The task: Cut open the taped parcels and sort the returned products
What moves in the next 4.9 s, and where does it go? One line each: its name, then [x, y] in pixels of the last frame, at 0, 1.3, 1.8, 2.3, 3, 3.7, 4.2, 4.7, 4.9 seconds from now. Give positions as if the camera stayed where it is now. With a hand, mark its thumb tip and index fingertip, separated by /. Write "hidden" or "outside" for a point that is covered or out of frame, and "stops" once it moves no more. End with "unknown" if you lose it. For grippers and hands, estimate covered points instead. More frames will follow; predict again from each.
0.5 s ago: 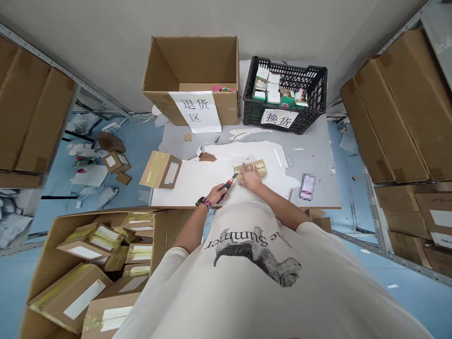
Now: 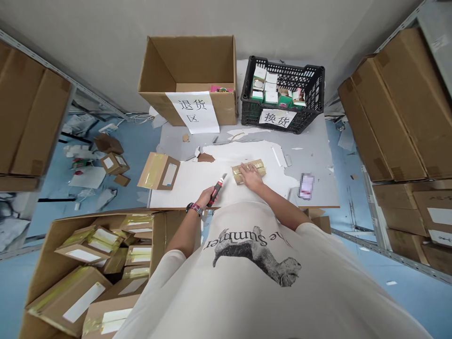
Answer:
red and black utility knife: [217, 189] [216, 177] [216, 179] [220, 181] [224, 172] stops
left hand: [217, 185]/[218, 191] [216, 184]/[215, 175] [218, 187]/[216, 181] [221, 190]/[219, 184] [235, 182]/[238, 179] [238, 183]/[236, 182] [235, 185]/[241, 163] [235, 182]/[240, 167] [234, 184]/[240, 172]
right hand: [240, 176]/[238, 169] [239, 173]/[237, 168] [242, 175]/[240, 165] [253, 173]/[253, 166] [249, 181]/[247, 177] [248, 184]/[246, 181] [250, 186]/[251, 166] [251, 183]/[249, 167] [251, 186]/[248, 173]

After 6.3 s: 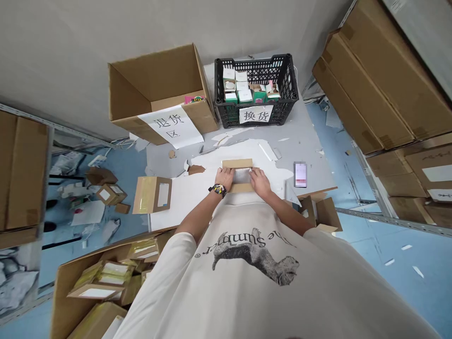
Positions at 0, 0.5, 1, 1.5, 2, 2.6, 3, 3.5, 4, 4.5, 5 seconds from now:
small taped cardboard parcel: [240, 175] [240, 176] [238, 185] [238, 189] [238, 189] [238, 189] [238, 189] [234, 180] [230, 183] stops
white translucent wrapping bag: [242, 176] [242, 178] [235, 166] [238, 168] [238, 169] [239, 171] [239, 166] [243, 179] [243, 186] stops
orange printed product packet: hidden hidden hidden hidden [234, 158] [238, 158] [245, 154] [260, 151] [255, 153] [243, 159] [242, 154]
left hand: [231, 175]/[235, 172] [231, 179]/[233, 177] [226, 171]/[226, 172] [233, 174]/[233, 173] [232, 173]/[233, 170] [228, 173]/[231, 170] [227, 169]/[229, 171] [226, 176]/[233, 167] [229, 170]/[234, 162] [234, 168]/[232, 163] [230, 169]/[226, 162]
right hand: [253, 179]/[247, 173] [253, 179]/[248, 167] [253, 173]/[251, 164] [248, 170]/[245, 162] [245, 174]/[238, 162] [245, 168]/[245, 155] [251, 165]/[251, 164] [267, 154]/[268, 153] [262, 156]/[264, 155] [249, 158]/[250, 154] [253, 152]/[254, 146]

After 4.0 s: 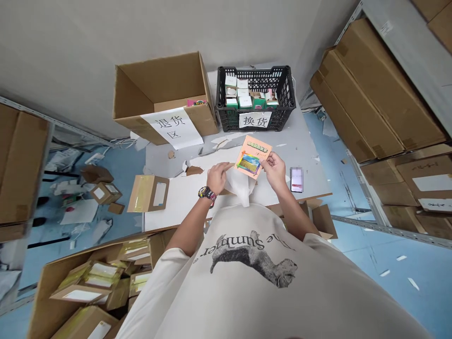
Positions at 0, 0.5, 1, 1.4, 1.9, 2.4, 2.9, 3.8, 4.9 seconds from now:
orange printed product packet: [253, 156] [241, 162] [240, 157] [240, 162] [241, 172] [244, 173] [237, 169] [224, 158] [181, 105]
left hand: [227, 172]/[232, 164] [232, 169]/[230, 165] [228, 170]/[225, 163] [220, 171]/[221, 172] [234, 185]/[233, 177] [241, 180]/[238, 176] [220, 174]/[221, 175] [207, 168]/[207, 163] [169, 71]/[166, 74]
right hand: [259, 159]/[261, 158] [247, 160]/[248, 156] [250, 154]/[252, 149] [254, 154]/[254, 152] [248, 178]/[243, 174] [249, 175]/[249, 166] [250, 165]/[250, 162] [227, 162]/[234, 166] [255, 160]/[255, 164]

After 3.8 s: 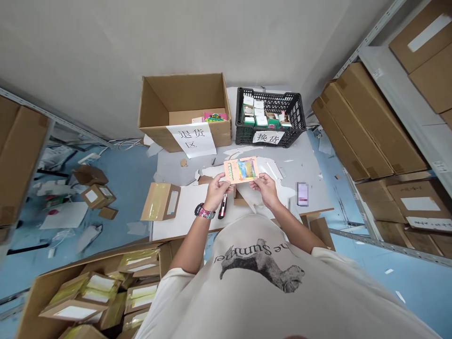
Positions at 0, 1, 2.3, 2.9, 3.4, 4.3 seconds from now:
small taped cardboard parcel: [242, 197] [242, 197] [242, 197] [251, 189] stops
white translucent wrapping bag: [254, 192] [254, 192] [246, 193] [247, 193] [244, 194] [249, 194]
orange printed product packet: [241, 170] [202, 118] [202, 118] [202, 118] [202, 118] hidden
left hand: [232, 180]/[228, 175] [198, 89]/[193, 90] [239, 197]/[246, 191] [245, 198]/[247, 189] [230, 194]/[229, 190] [233, 188]/[229, 193]
right hand: [253, 176]/[256, 180] [273, 175]/[271, 177] [253, 200]/[248, 199] [255, 198]/[250, 198] [247, 199]/[248, 199] [267, 200]/[269, 202]

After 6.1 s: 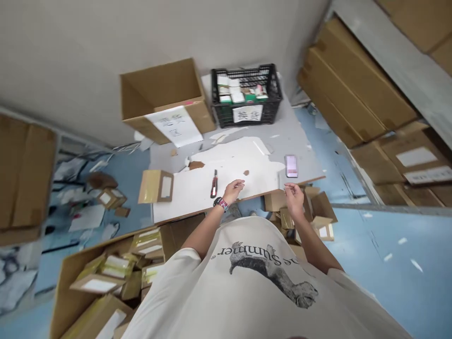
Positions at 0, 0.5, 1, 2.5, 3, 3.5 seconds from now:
taped cardboard parcel with white label: [156, 186] [153, 188] [155, 187] [236, 164] [235, 165] [235, 160]
left hand: [244, 186]/[244, 183] [164, 191]/[150, 186] [161, 192]/[138, 193] [227, 178]/[225, 158] [228, 172]/[216, 162] [224, 167]/[224, 169]
right hand: [285, 187]/[285, 186] [221, 174]/[222, 174] [221, 173]/[222, 173] [253, 162]/[252, 160] [249, 171]/[249, 163] [247, 159]/[251, 155]

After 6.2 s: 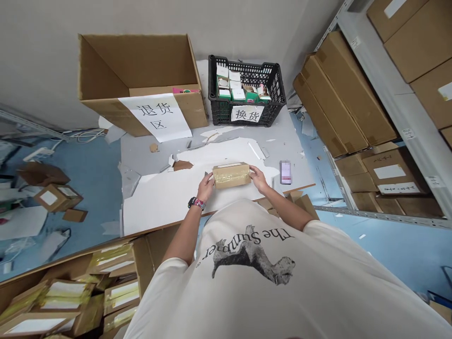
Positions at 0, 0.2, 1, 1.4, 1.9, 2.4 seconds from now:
taped cardboard parcel with white label: [232, 175] [231, 177] [243, 179] [242, 179] [227, 178] [231, 178]
right hand: [248, 172]/[246, 167] [247, 178]/[246, 172] [246, 183]/[246, 180] [250, 179]/[246, 182] [241, 181]/[241, 177] [241, 181]/[241, 170]

